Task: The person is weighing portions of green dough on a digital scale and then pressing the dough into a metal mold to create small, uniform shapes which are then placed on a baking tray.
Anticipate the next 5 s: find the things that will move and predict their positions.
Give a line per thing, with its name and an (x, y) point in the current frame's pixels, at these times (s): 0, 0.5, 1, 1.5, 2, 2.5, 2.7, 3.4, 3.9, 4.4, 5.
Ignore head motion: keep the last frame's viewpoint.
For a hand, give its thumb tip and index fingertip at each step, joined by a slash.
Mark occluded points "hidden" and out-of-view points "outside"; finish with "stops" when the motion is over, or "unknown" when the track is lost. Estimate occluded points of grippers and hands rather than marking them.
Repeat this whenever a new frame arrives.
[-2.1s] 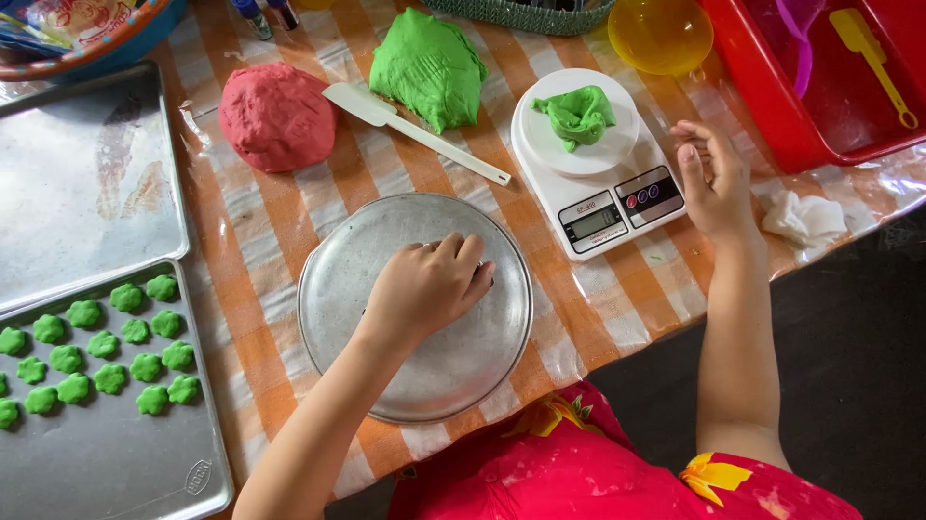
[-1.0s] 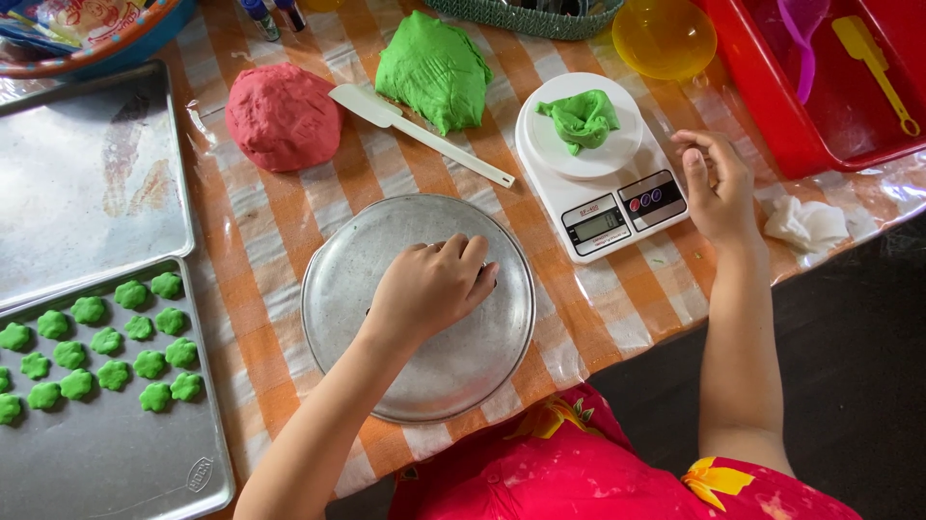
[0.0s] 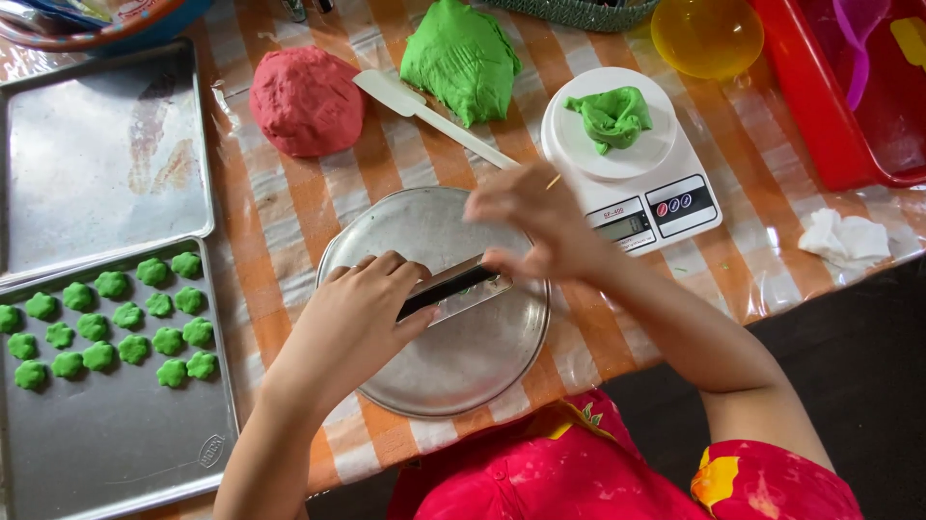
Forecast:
small lump of green dough: (611, 117) (611, 116) (655, 69) (643, 87) (616, 112) (608, 123) stops
left hand: (436, 313)/(418, 287) (417, 313)/(396, 272) (420, 311)/(396, 271) (419, 312)/(397, 269) (418, 311)/(396, 270) (416, 311)/(396, 268) (415, 311)/(395, 268) (429, 321)/(402, 276) (425, 326)/(404, 289) (411, 317)/(398, 297) (409, 318)/(398, 299)
right hand: (479, 262)/(467, 218) (599, 143)/(622, 82) (647, 80)/(664, 55) (628, 96)/(648, 61) (596, 126)/(616, 80) (624, 82)/(638, 64) (631, 79)/(639, 63) (640, 88)/(631, 80) (484, 300)/(470, 256) (492, 275)/(488, 260) (490, 279)/(486, 262)

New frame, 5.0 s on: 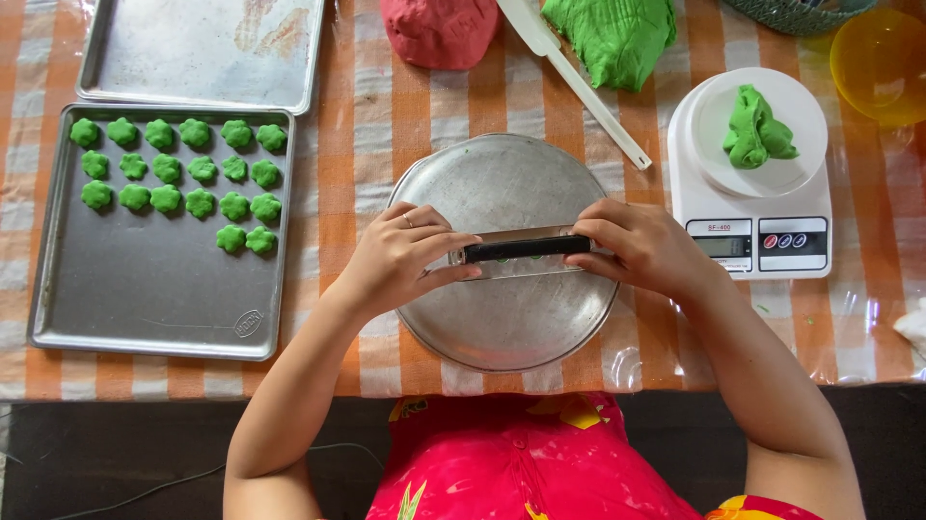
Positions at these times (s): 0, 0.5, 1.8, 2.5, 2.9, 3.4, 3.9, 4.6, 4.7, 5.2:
left hand: (479, 264)/(474, 241) (479, 264)/(472, 241) (479, 265)/(475, 243) (480, 266)/(476, 243) (479, 260)/(475, 233) (476, 247)/(478, 222) (471, 250)/(470, 227) (476, 258)/(475, 238) stops
right hand: (568, 253)/(570, 235) (569, 253)/(569, 234) (570, 252)/(571, 235) (572, 254)/(574, 238) (572, 251)/(578, 234) (567, 245)/(566, 208) (503, 302)/(498, 279) stops

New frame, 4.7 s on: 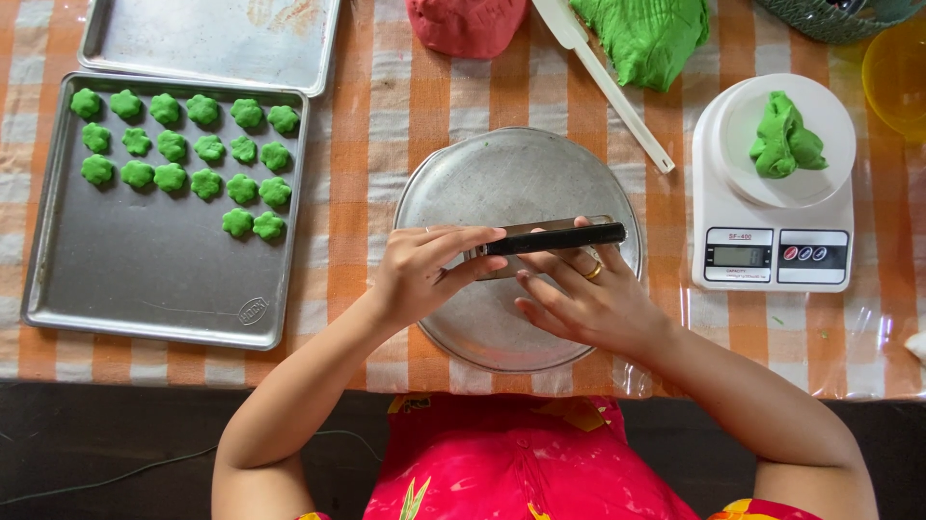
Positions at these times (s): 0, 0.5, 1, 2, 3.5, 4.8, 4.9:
right hand: (521, 295)/(516, 272) (518, 298)/(513, 274) (513, 298)/(508, 270) (512, 298)/(498, 269) (521, 283)/(491, 265) (517, 287)/(506, 268) (517, 289)/(508, 266)

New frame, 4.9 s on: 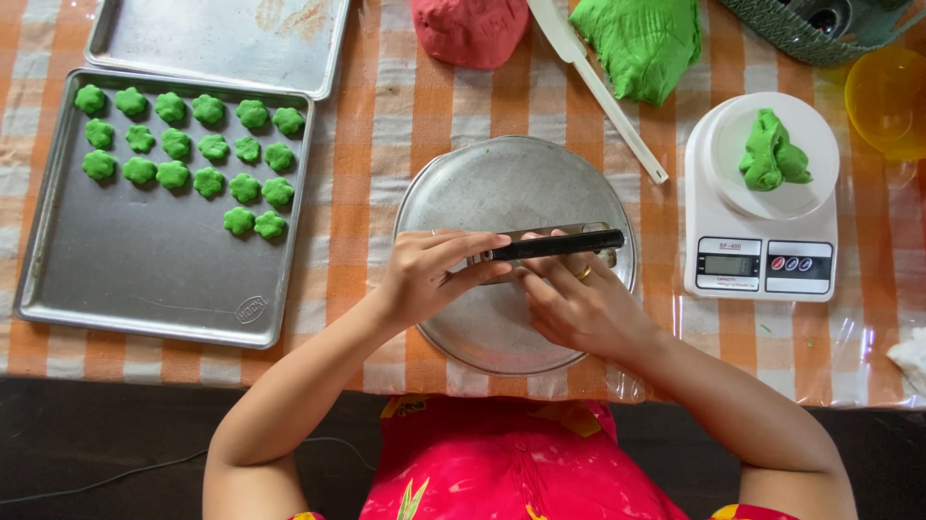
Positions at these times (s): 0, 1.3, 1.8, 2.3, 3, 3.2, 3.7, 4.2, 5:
metal mold with black handle: (546, 251) (552, 254) (553, 253) (553, 251) (556, 250) (556, 248) (553, 248) (537, 232) (539, 239)
left hand: (503, 263)/(503, 243) (513, 269)/(515, 249) (512, 268)/(514, 252) (511, 269)/(516, 251) (509, 270)/(508, 251) (509, 269)/(509, 250) (515, 266)/(516, 247) (489, 251)/(486, 228) (493, 258)/(493, 233)
right hand: (515, 292)/(507, 269) (493, 309)/(482, 281) (487, 309)/(479, 278) (483, 310)/(478, 276) (492, 307)/(481, 278) (494, 304)/(484, 276) (497, 301)/(495, 278) (578, 300)/(583, 291) (570, 268)/(554, 255)

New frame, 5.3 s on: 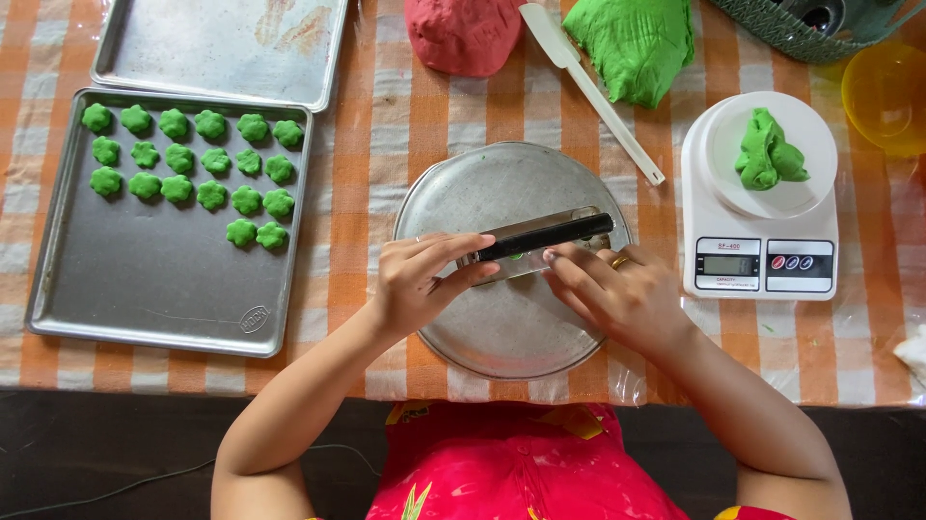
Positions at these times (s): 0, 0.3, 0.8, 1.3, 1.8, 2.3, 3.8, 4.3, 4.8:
right hand: (558, 274)/(547, 256) (556, 280)/(546, 268) (554, 288)/(541, 273) (544, 293)/(545, 267) (537, 292)/(547, 271) (533, 295)/(552, 272) (590, 278)/(607, 270) (565, 254)/(588, 231) (579, 255)/(598, 250)

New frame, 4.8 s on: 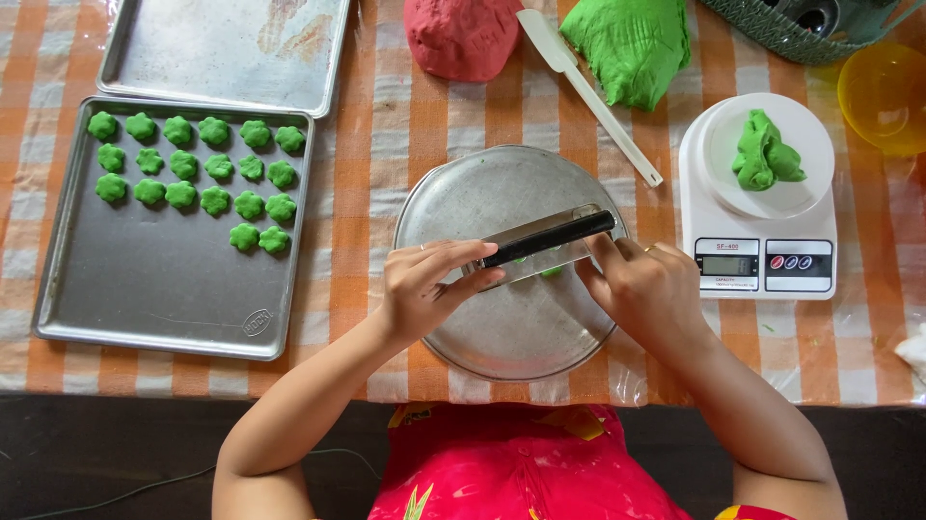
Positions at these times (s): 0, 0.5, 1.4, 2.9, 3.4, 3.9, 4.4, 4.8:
metal mold with black handle: (541, 246) (542, 249) (547, 252) (550, 254) (546, 246) (514, 201) (438, 138) (434, 143)
left hand: (495, 270)/(493, 248) (496, 267)/(495, 247) (498, 270)/(499, 250) (502, 274)/(503, 257) (498, 266)/(496, 248) (461, 218)/(455, 202) (376, 152)/(386, 156) (379, 147)/(385, 143)
right hand: (579, 256)/(598, 251) (588, 265)/(596, 254) (613, 244)/(608, 257) (610, 244)/(617, 261) (607, 238)/(613, 261) (584, 248)/(582, 230) stops

